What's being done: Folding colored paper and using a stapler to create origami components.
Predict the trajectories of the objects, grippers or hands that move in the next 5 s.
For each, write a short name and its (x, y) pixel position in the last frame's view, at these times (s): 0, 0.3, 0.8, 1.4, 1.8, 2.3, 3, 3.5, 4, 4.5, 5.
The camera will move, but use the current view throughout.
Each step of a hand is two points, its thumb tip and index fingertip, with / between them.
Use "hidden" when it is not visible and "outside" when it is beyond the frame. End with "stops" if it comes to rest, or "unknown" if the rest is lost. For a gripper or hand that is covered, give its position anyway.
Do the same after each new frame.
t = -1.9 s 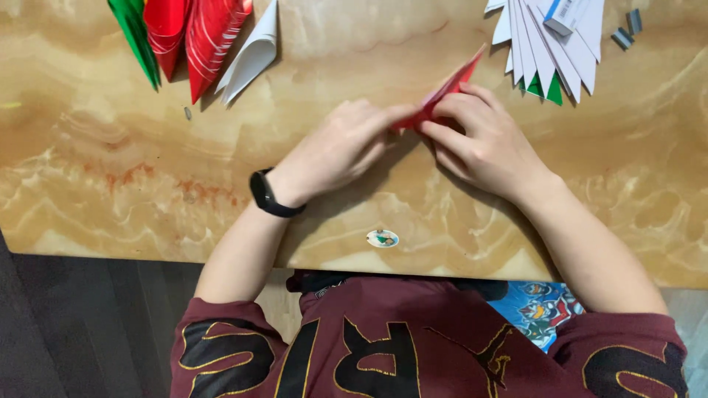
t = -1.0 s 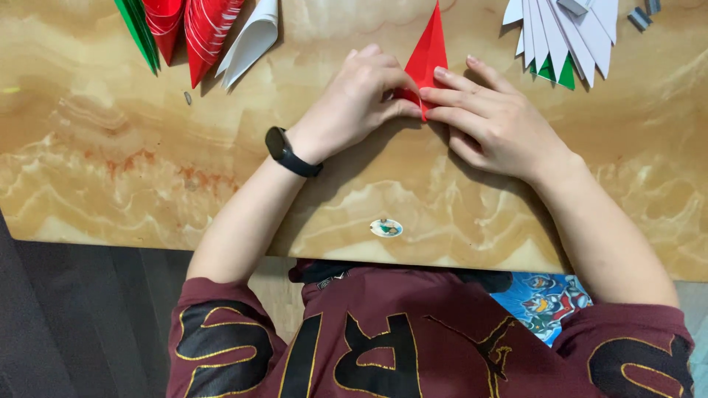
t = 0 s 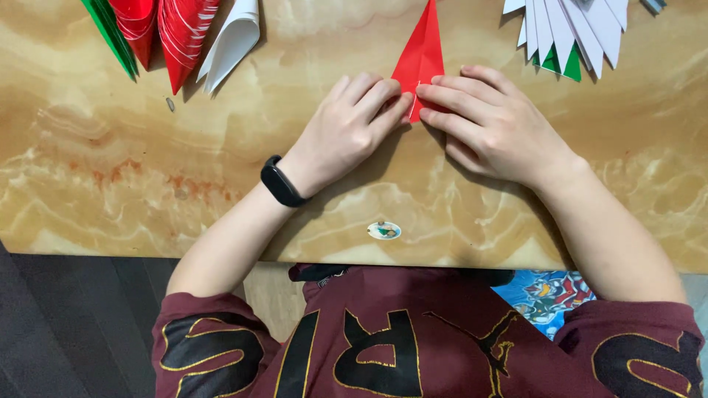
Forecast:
red folded paper: (420, 62) (419, 64) (416, 66) (418, 61) (423, 63) (428, 58) (395, 78) (414, 130) (418, 66) outside outside
left hand: (406, 119)/(409, 91) (402, 119)/(406, 89) (404, 111)/(405, 88) (406, 111)/(404, 86) (412, 119)/(404, 92) (416, 160)/(415, 111) (397, 122)/(401, 90) (418, 134)/(411, 128) (401, 76)/(407, 54) outside outside
right hand: (440, 128)/(426, 108) (442, 131)/(424, 109) (445, 131)/(420, 111) (446, 133)/(423, 112) (442, 129)/(415, 93) (432, 120)/(417, 93) (448, 105)/(428, 78) (455, 107)/(434, 93) (465, 89)/(480, 3) outside outside

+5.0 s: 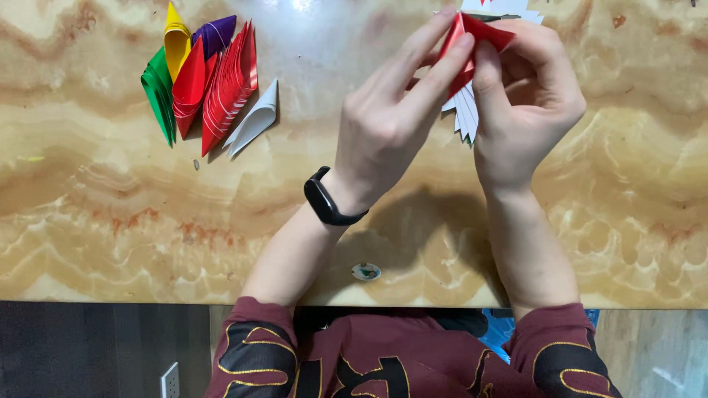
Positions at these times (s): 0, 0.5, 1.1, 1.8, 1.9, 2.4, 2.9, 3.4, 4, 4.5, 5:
red folded paper: (470, 44) (457, 76) (493, 78) (486, 107) (483, 103) (485, 104) (490, 97) (473, 80) (472, 75) (478, 103) (468, 92)
left hand: (456, 71)/(466, 35) (446, 78)/(452, 43) (468, 106)/(478, 81) (456, 115)/(461, 100) (453, 105)/(461, 79) (455, 114)/(464, 99) (464, 120)/(470, 80) (456, 96)/(458, 45) (451, 94)/(451, 43) (446, 83)/(454, 54) (424, 92)/(439, 63)
right hand: (480, 48)/(491, 34) (478, 76)/(487, 50) (502, 71)/(492, 88) (503, 89)/(483, 103) (498, 109)/(484, 105) (506, 106)/(495, 105) (502, 109)/(492, 101) (481, 102)/(480, 90) (467, 107)/(468, 77) (502, 73)/(484, 72) (489, 94)/(485, 75)

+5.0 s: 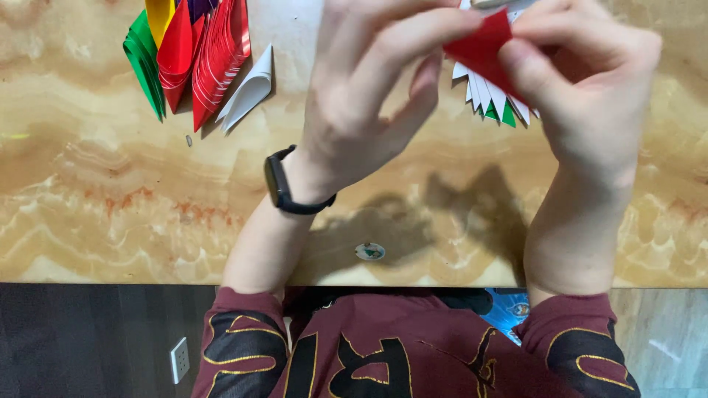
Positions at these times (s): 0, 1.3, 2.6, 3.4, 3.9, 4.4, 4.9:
red folded paper: (487, 53) (401, 119) (396, 124) (396, 126) (397, 119) stops
left hand: (433, 53)/(455, 14) (381, 163)/(391, 145) (382, 167)/(389, 153) (381, 171)/(393, 154) (383, 173)/(393, 154) (387, 173)/(388, 157) (385, 177)/(388, 160)
right hand: (511, 55)/(507, 30) (403, 144)/(404, 136) (414, 174)/(397, 147) (414, 178)/(398, 149) (413, 173)/(397, 148) (422, 156)/(410, 134) (409, 171)/(397, 145)

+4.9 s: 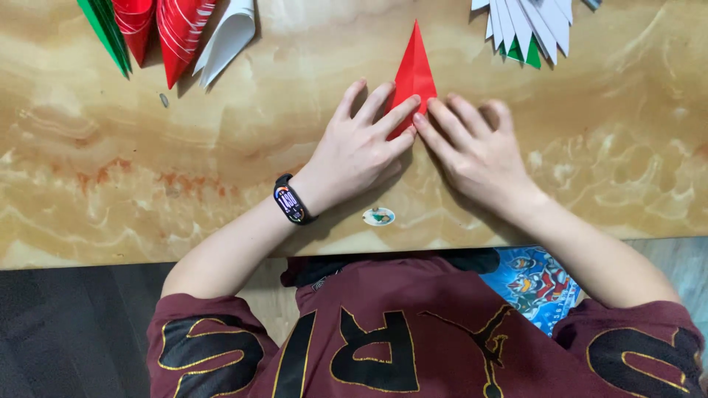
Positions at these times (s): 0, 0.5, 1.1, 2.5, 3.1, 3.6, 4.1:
red folded paper: (414, 80) (436, 80) outside outside outside outside outside
left hand: (403, 150)/(407, 130) (395, 100)/(391, 41) outside outside outside outside outside
right hand: (430, 144)/(418, 113) (443, 109)/(452, 89) outside outside outside outside outside

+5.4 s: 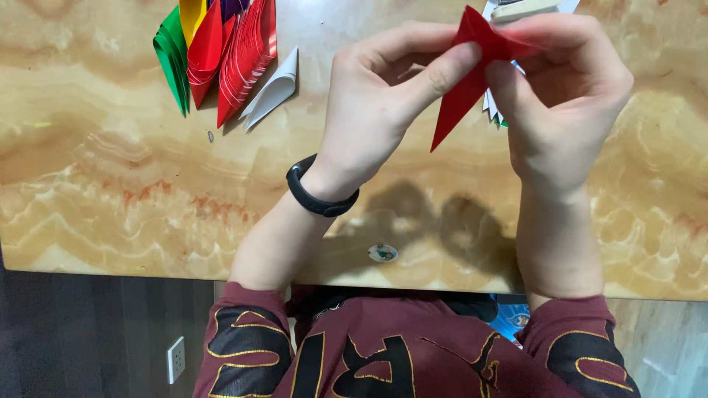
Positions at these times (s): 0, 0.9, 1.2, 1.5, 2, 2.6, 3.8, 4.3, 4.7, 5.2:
red folded paper: (470, 69) (472, 63) (479, 69) (491, 95) (502, 100) (483, 71) (477, 110) (465, 120) (460, 119) (477, 110)
cream stapler: (522, 9) (522, 9) (522, 9) (522, 9) (522, 9) (522, 9) hidden hidden hidden (539, 104)
left hand: (463, 68)/(471, 36) (443, 41)/(448, 19) (458, 56)/(455, 23) (461, 73)/(470, 26) (465, 96)/(474, 76) (436, 70)/(443, 45) (428, 79)/(441, 54) (420, 86)/(433, 65) (418, 91)/(427, 75) (442, 86)/(451, 75)
right hand: (493, 65)/(519, 34) (534, 44)/(529, 50) (497, 72)/(491, 77) (514, 80)/(498, 88) (519, 74)/(500, 80) (618, 31)/(607, 25) (608, 80)/(594, 57) (514, 41)/(508, 28) (559, 22)/(551, 8) (557, 78)/(516, 81)

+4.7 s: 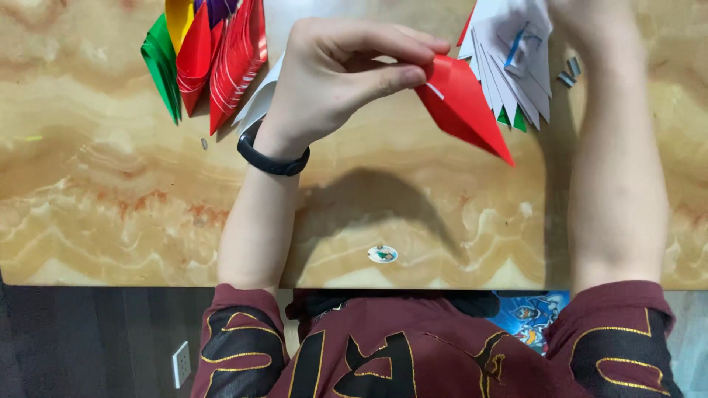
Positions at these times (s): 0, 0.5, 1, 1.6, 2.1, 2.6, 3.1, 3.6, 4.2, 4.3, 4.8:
red folded paper: (460, 104) (476, 93) (489, 120) (503, 67) (498, 69) (469, 45) (443, 23) (463, 53) (451, 52) (449, 51) (431, 42)
cream stapler: hidden (540, 88) (527, 105) (527, 94) (520, 105) (466, 94) (433, 103) stops
left hand: (417, 78)/(425, 60) (440, 71)/(449, 58) (467, 112)/(478, 97) (479, 152)/(467, 33) (466, 103)/(466, 58) (342, 2)/outside (423, 51)/(428, 10) (421, 80)/(419, 61) (416, 64)/(410, 60) (418, 68)/(406, 67) (417, 79)/(425, 40)
right hand: (560, 8)/outside (559, 62)/(517, 67) (540, 115)/(508, 77) (507, 127)/(539, 66) (485, 107)/(537, 84) (460, 105)/(471, 52) (465, 92)/(455, 26) (437, 109)/(429, 83) (395, 147)/(402, 114) (392, 147)/(398, 107) (385, 124)/(413, 83)

